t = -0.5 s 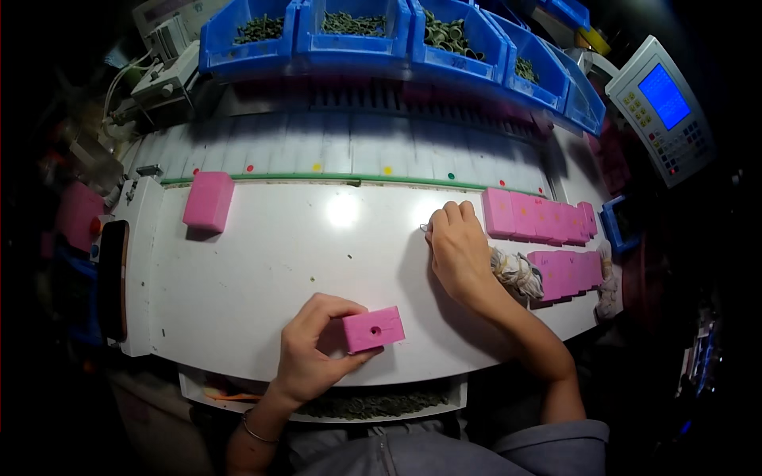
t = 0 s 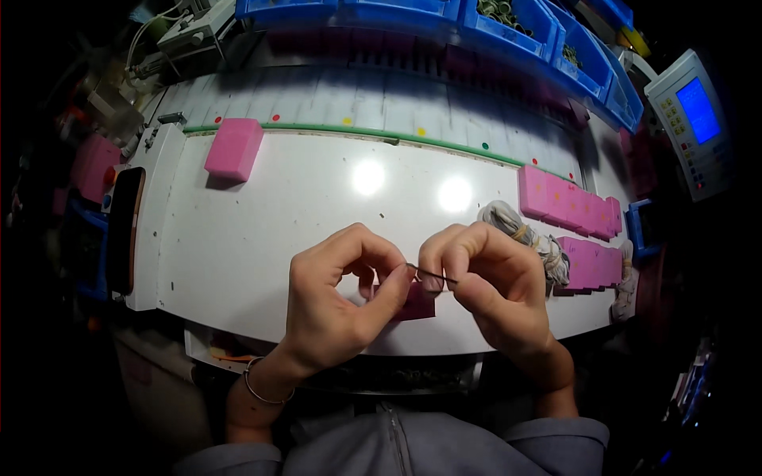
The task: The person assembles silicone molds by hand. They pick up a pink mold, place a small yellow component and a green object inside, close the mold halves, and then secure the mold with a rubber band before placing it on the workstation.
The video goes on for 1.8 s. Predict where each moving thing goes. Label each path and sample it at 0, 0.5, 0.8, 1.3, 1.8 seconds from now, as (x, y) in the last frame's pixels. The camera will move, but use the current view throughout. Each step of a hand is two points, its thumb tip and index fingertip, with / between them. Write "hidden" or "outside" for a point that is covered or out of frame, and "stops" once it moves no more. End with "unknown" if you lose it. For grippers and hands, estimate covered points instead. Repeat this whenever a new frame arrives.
pink silicone mold with a hole: (412, 302) (412, 302) (412, 302) (417, 314) (484, 292)
thin dark rubber band: (431, 274) (451, 313) (482, 281) (436, 315) (462, 303)
left hand: (406, 272)/(396, 269) (426, 357)/(420, 343) (401, 314)/(392, 285) (404, 347)/(402, 247) (430, 336)/(452, 235)
right hand: (447, 287)/(438, 276) (437, 317)/(434, 253) (460, 310)/(478, 283) (420, 339)/(421, 292) (461, 327)/(463, 284)

